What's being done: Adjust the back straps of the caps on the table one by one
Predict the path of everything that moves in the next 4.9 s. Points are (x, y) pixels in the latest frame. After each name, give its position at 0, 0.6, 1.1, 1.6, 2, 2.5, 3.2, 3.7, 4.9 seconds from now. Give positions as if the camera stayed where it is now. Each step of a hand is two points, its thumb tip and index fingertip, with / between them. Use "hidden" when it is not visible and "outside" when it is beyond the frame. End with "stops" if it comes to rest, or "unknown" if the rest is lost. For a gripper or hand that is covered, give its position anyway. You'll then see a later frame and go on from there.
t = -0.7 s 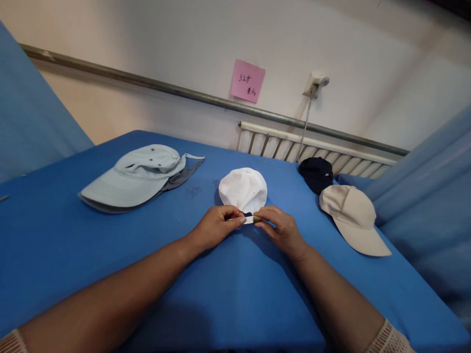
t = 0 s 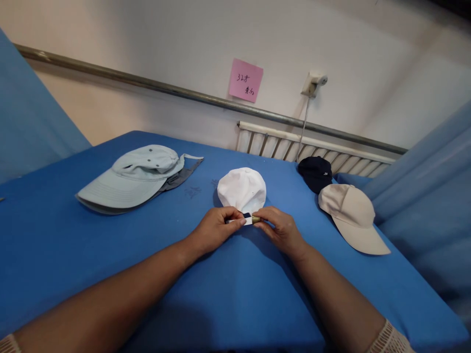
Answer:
left hand: (247, 221)/(245, 226) (247, 221)/(248, 220) (247, 223)/(247, 228) (245, 223)/(245, 227) (235, 215)/(239, 210) (239, 218)/(238, 227) (244, 221)/(235, 230) (250, 225)/(247, 226) (246, 215)/(246, 212)
right hand: (255, 226)/(251, 218) (253, 226)/(249, 219) (251, 229)/(247, 221) (251, 228)/(247, 220) (258, 221)/(255, 214) (255, 224)/(252, 215) (251, 225)/(249, 219) (259, 217)/(256, 209) (261, 211)/(253, 217)

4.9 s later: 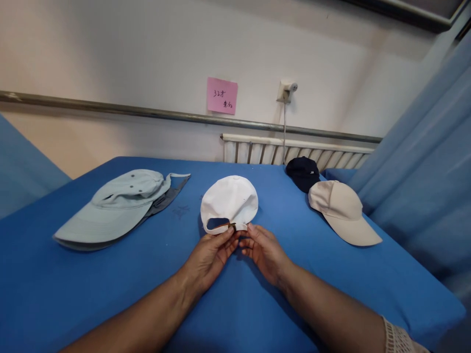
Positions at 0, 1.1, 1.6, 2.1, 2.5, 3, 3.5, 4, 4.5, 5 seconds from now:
left hand: (236, 230)/(235, 226) (243, 234)/(240, 230) (242, 232)/(239, 229) (243, 233)/(239, 229) (244, 232)/(241, 228) (244, 233)/(241, 228) (246, 233)/(242, 228) (245, 234)/(240, 229) (222, 231)/(223, 222) (189, 202)/(199, 196)
right hand: (249, 224)/(243, 231) (242, 231)/(241, 228) (242, 231)/(241, 229) (246, 224)/(244, 230) (245, 227)/(244, 230) (243, 228)/(243, 231) (244, 227)/(242, 234) (244, 229)/(243, 231) (271, 206)/(258, 209) (265, 212)/(261, 202)

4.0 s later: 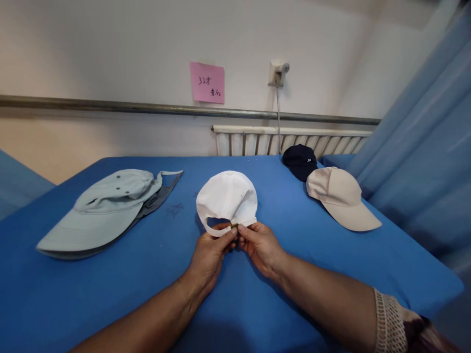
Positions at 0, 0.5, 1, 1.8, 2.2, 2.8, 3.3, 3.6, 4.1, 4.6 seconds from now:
white cap with black CK logo: (227, 200) (216, 203) (225, 196) (214, 201) (226, 188) (220, 189) (239, 207) (245, 208) (254, 212) (234, 192)
left hand: (240, 230)/(236, 225) (216, 230)/(215, 220) (180, 201)/(189, 194) (195, 212)/(197, 189) (206, 218)/(212, 204) (196, 209)/(196, 197) (209, 218)/(210, 211) (216, 221)/(216, 218) (223, 226)/(223, 222) (210, 215)/(209, 211)
right hand: (238, 226)/(239, 228) (267, 199)/(254, 203) (261, 205)/(257, 195) (250, 213)/(252, 214) (256, 206)/(259, 209) (251, 210)/(249, 214) (261, 202)/(257, 199) (266, 197)/(254, 193) (284, 191)/(250, 196) (267, 199)/(247, 201)

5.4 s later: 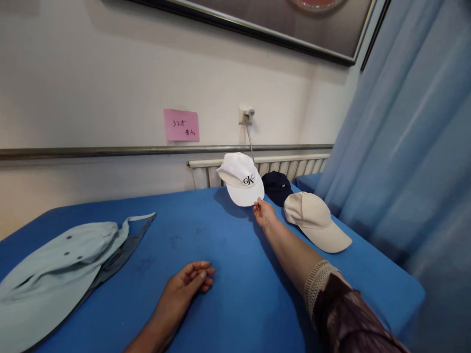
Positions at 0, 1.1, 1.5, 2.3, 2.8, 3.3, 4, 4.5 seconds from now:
white cap with black CK logo: (241, 178) (249, 188) (248, 188) (251, 193) stops
light blue cap: (56, 275) (56, 275) (56, 275) (56, 275) (45, 295) (71, 259) (206, 258) (212, 246)
left hand: (210, 269)/(210, 266) (209, 270)/(211, 269) (210, 271)/(211, 270) (210, 279)/(212, 277) (114, 266)/(112, 249) (49, 275)/(66, 257) (167, 257)/(175, 248) (177, 241)/(170, 227)

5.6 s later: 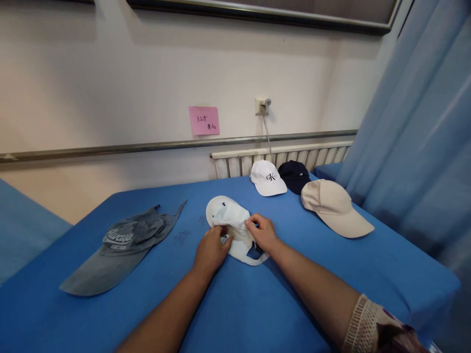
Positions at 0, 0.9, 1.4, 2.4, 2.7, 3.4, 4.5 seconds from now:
light blue cap: (232, 226) (224, 228) (228, 231) (230, 231) (230, 232) (227, 229) (222, 230)
left hand: (230, 236)/(226, 232) (212, 233)/(207, 223) (224, 238)/(225, 231) (250, 284)/(254, 282) (259, 299)/(261, 295) (237, 248)/(235, 251) (233, 242)/(231, 243)
right hand: (247, 221)/(248, 227) (242, 229)/(238, 220) (241, 240)/(240, 237) (255, 251)/(254, 253) (257, 270)/(254, 256) (251, 251)/(256, 252) (246, 254)/(239, 245)

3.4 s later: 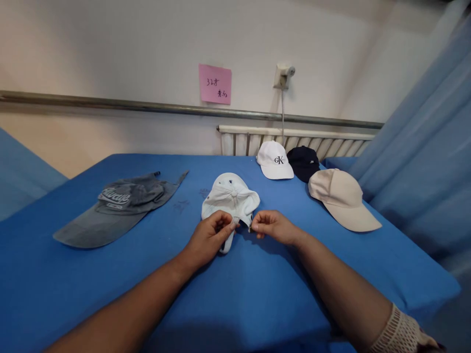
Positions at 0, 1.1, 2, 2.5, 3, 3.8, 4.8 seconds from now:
left hand: (237, 223)/(234, 226) (234, 217)/(231, 217) (240, 227)/(236, 226) (239, 228)/(237, 227) (240, 231)/(238, 232) (241, 232)/(239, 233) (243, 232)/(240, 235)
right hand: (251, 228)/(255, 230) (245, 230)/(239, 220) (244, 229)/(243, 223) (244, 230)/(242, 224) (245, 234)/(243, 231) (243, 236)/(242, 232) (246, 236)/(248, 232)

